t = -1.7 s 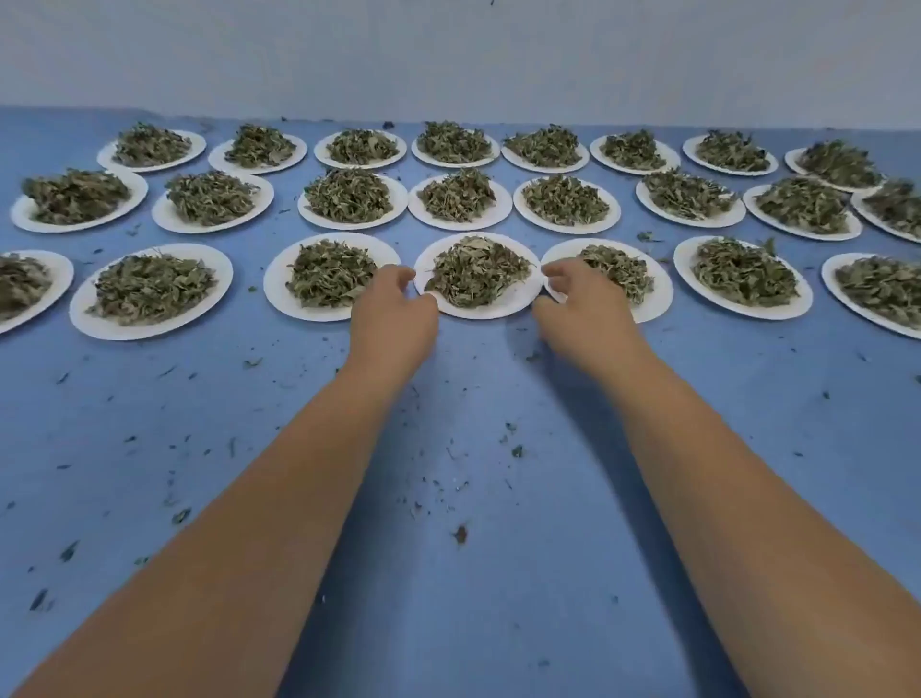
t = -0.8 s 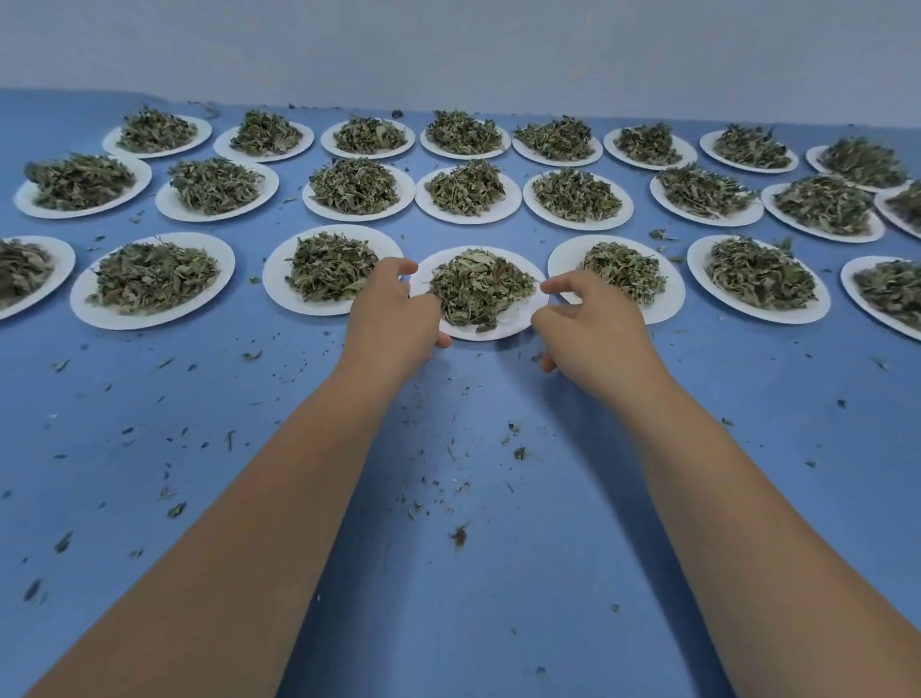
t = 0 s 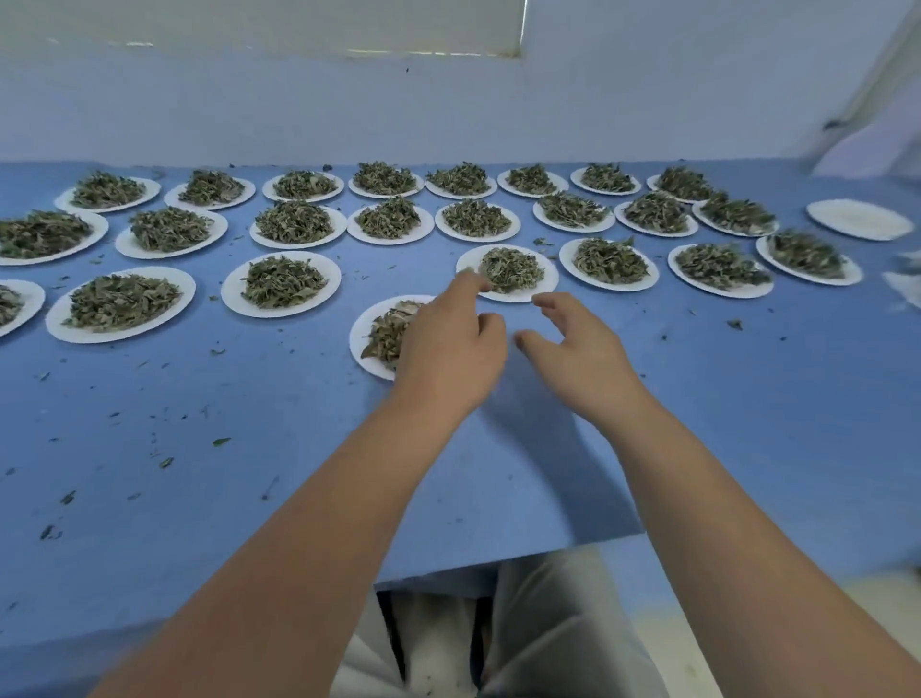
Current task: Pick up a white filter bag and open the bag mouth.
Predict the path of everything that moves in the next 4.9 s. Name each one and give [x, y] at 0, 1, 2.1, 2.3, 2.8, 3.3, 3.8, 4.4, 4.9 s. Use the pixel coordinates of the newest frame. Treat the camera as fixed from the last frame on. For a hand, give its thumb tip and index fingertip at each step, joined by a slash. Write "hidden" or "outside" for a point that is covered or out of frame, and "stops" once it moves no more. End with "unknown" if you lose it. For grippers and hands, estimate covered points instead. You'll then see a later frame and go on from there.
white filter bag: hidden hidden hidden hidden hidden hidden [837, 355] [604, 306] [342, 264]
pile of white filter bags: [907, 281] [907, 281] outside outside outside outside [910, 310] [910, 310] hidden
left hand: [484, 313]/[489, 281] [838, 345]/[868, 336] [830, 346]/[861, 344] [835, 337]/[859, 323] [808, 342]/[828, 305] [838, 373]/[839, 349] [796, 355]/[802, 314] [617, 329]/[604, 267] [340, 262]/[342, 245]
right hand: [521, 327]/[534, 290] outside outside [913, 327]/[916, 314] outside outside [857, 369]/[850, 349] [608, 307]/[607, 302] [369, 258]/[360, 238]

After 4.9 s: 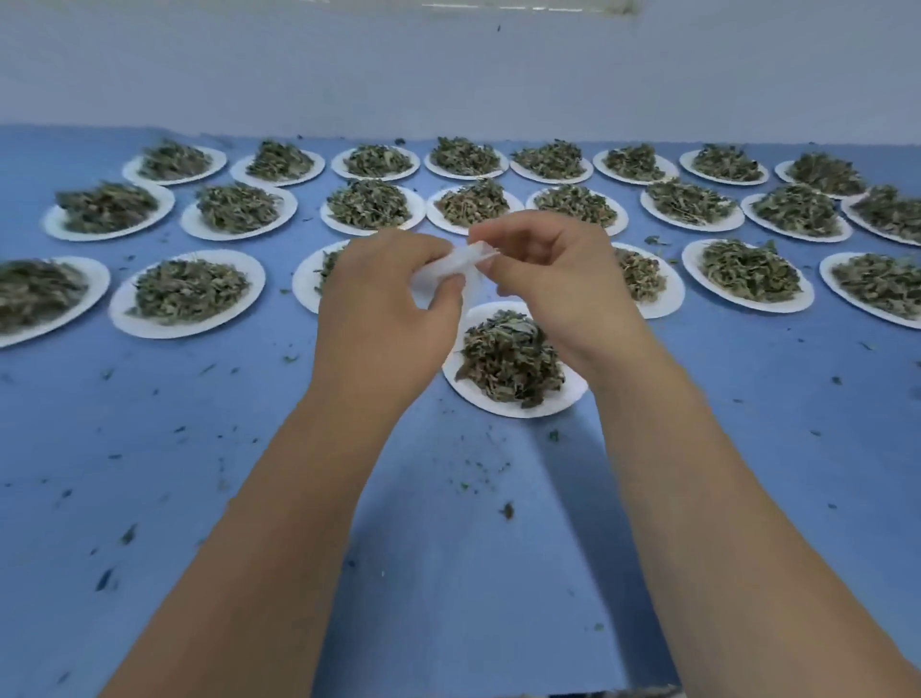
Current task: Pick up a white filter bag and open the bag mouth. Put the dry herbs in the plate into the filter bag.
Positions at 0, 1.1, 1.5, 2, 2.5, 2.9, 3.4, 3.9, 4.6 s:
dry green herbs: [511, 357] [511, 357] [511, 357] [511, 357] [511, 357] [510, 357] [508, 357] [508, 324] [513, 341]
white filter bag: [452, 271] [419, 293] [425, 304] [419, 297] [417, 314] [437, 319] [430, 332] [448, 315] [485, 339]
left hand: [453, 270]/[455, 246] [423, 284]/[405, 271] [411, 320]/[445, 287] [398, 306]/[434, 263] [440, 343]/[439, 259] [456, 330]/[451, 298] [427, 351]/[420, 329] [431, 329]/[420, 309] [472, 343]/[477, 315]
right hand: [484, 264]/[475, 237] [453, 290]/[450, 287] [454, 290]/[445, 289] [427, 330]/[424, 302] [444, 339]/[458, 344] [464, 349]/[438, 357] [503, 375]/[482, 329] [505, 318]/[509, 296] [492, 328]/[496, 312]

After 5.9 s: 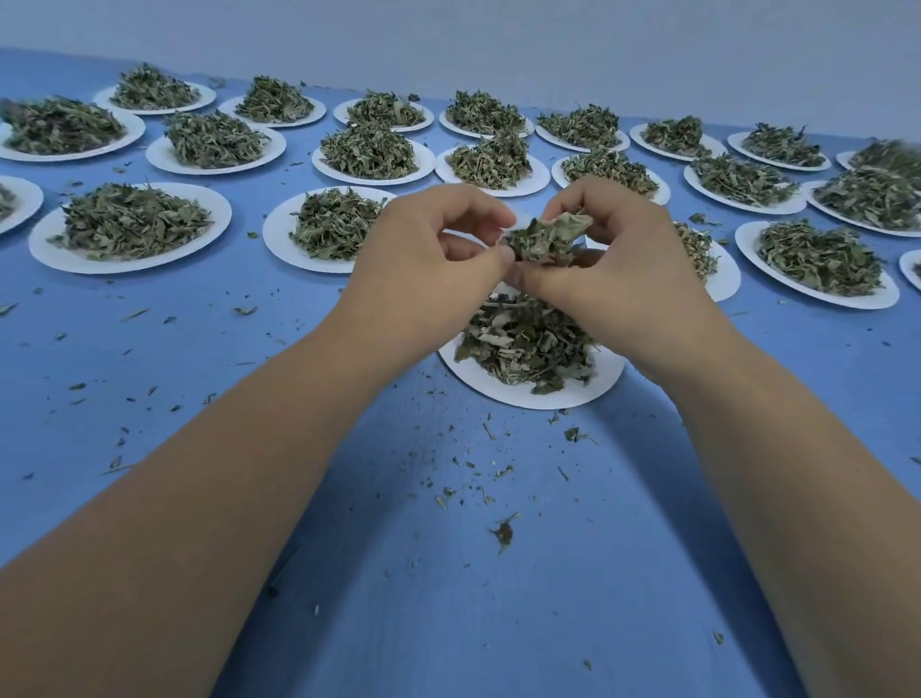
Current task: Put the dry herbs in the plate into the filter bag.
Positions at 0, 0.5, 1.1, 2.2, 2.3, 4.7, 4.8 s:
dry green herbs: [538, 288] [525, 300] [535, 304] [528, 319] [526, 319] [511, 315] [506, 318]
white filter bag: [504, 259] [491, 218] [536, 230] [510, 249] [506, 234] [370, 222] [421, 261]
left hand: [500, 254]/[514, 227] [484, 264]/[494, 248] [512, 260]/[507, 255] [482, 240]/[499, 235] [477, 232]/[493, 226] [360, 250]/[351, 211] [391, 274]/[384, 250]
right hand: [502, 266]/[540, 238] [517, 267]/[515, 244] [532, 244]/[551, 230] [508, 243]/[518, 243] [518, 231]/[518, 234] [484, 337]/[480, 273] [478, 337]/[478, 287]

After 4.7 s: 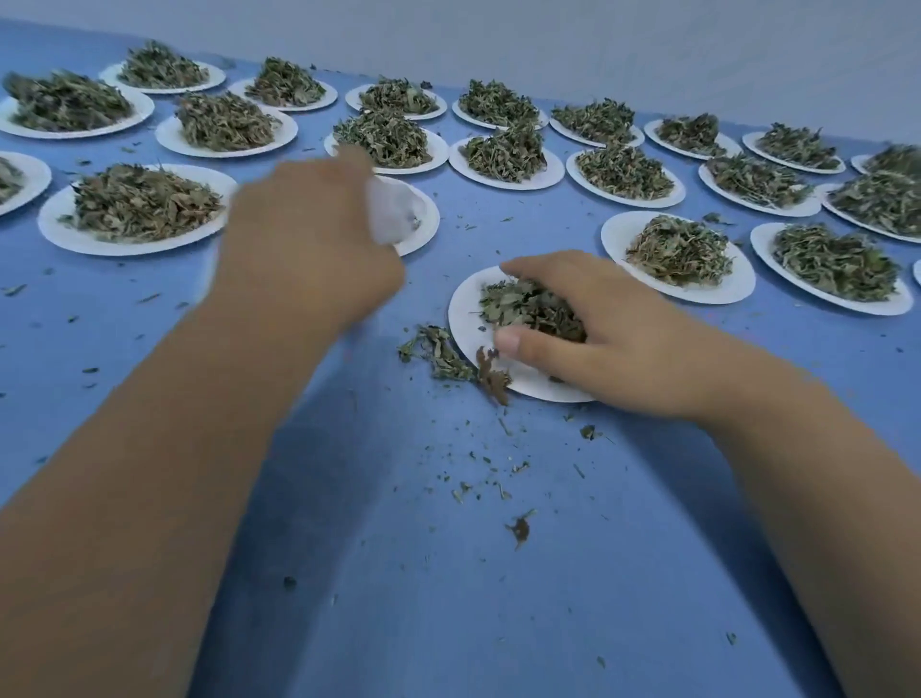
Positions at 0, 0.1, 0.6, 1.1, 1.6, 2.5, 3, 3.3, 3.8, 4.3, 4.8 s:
dry green herbs: [530, 311] [524, 313] [550, 297] [550, 304] [557, 310] [574, 284] [573, 291] [567, 295] [560, 293] [551, 297] [548, 302]
white filter bag: [389, 212] [439, 253] [486, 271] [497, 279] [352, 289] [515, 244] [537, 222] [539, 233] [533, 251] [513, 257] [516, 254]
left hand: [378, 240]/[370, 199] [408, 265]/[403, 241] [481, 285]/[463, 269] [488, 295]/[480, 275] [492, 294]/[493, 257] [527, 300]/[548, 171] [528, 243]/[533, 241] [523, 250]/[527, 254] [519, 260]/[528, 263] [502, 223]/[503, 232] [487, 231]/[500, 227]
right hand: [505, 332]/[498, 266] [495, 331]/[495, 281] [519, 278]/[512, 250] [540, 287]/[509, 261] [518, 274]/[530, 254] [543, 256]/[546, 212] [541, 256]/[567, 231] [544, 263]/[573, 230] [558, 252]/[569, 235] [524, 241]/[543, 211] [543, 241]/[537, 233]

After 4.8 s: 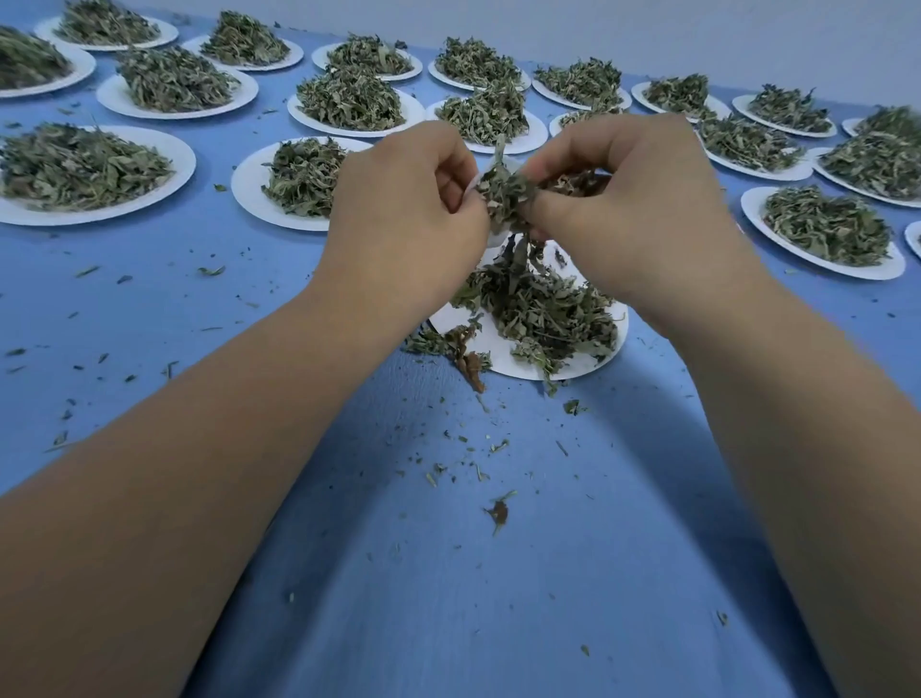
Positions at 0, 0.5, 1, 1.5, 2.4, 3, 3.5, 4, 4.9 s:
dry green herbs: [527, 266] [526, 279] [532, 287] [537, 306] [537, 306] [521, 296] [508, 280] [508, 278] [529, 252]
white filter bag: [492, 216] [500, 220] [508, 211] [515, 213] [518, 206] [442, 154] [437, 157] [463, 239] [429, 218]
left hand: [461, 191]/[474, 186] [489, 203]/[501, 206] [478, 198]/[492, 198] [501, 204]/[512, 201] [514, 206]/[517, 202] [393, 98]/[400, 108] [398, 121]/[419, 124] [443, 180]/[466, 163] [413, 246]/[407, 205]
right hand: [521, 201]/[515, 191] [522, 222]/[509, 201] [535, 215]/[530, 184] [491, 212]/[508, 209] [522, 220]/[515, 207] [484, 284]/[484, 222] [482, 286]/[475, 242] [488, 291]/[483, 281] [518, 248]/[515, 237]

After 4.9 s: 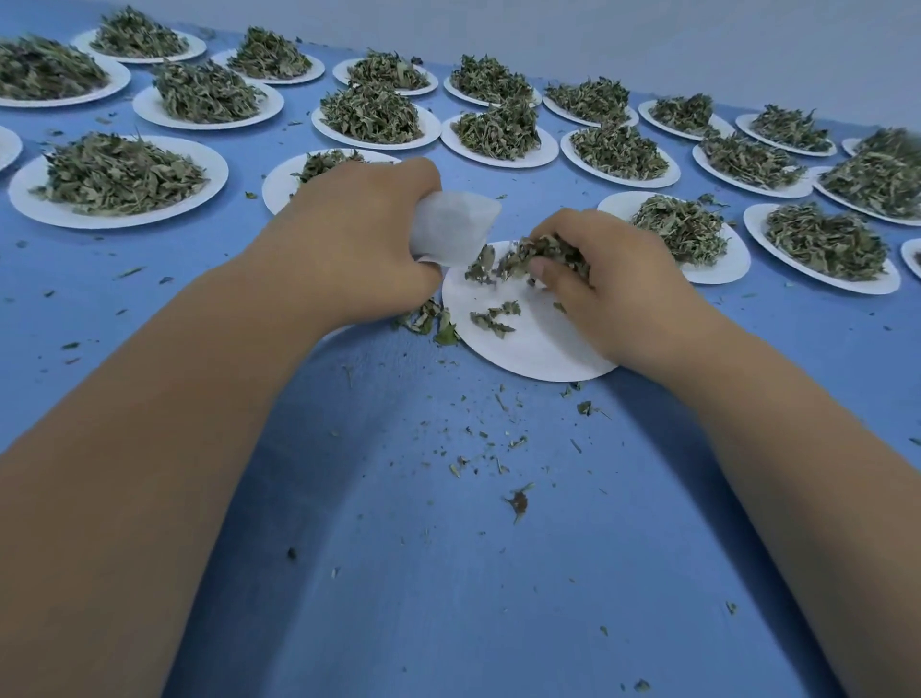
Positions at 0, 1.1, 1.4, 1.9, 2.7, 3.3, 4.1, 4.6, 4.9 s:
dry green herbs: [544, 262] [557, 295] [553, 282] [566, 289] [567, 281] [546, 301] [550, 312] [550, 312] [540, 300]
white filter bag: [452, 229] [518, 249] [505, 245] [555, 245] [523, 209] [554, 211] [536, 223] [520, 212] [490, 188]
left hand: [436, 254]/[431, 216] [482, 274]/[482, 229] [466, 261]/[467, 221] [505, 239]/[584, 165] [491, 222]/[516, 146] [536, 233]/[535, 236] [507, 216]/[510, 219] [485, 182]/[486, 185] [446, 152]/[438, 164]
right hand: [534, 258]/[530, 247] [533, 255]/[518, 231] [513, 253]/[519, 242] [545, 255]/[568, 218] [536, 228]/[541, 191] [541, 233]/[561, 212] [531, 239]/[540, 212] [532, 211]/[547, 185] [514, 334]/[524, 273]

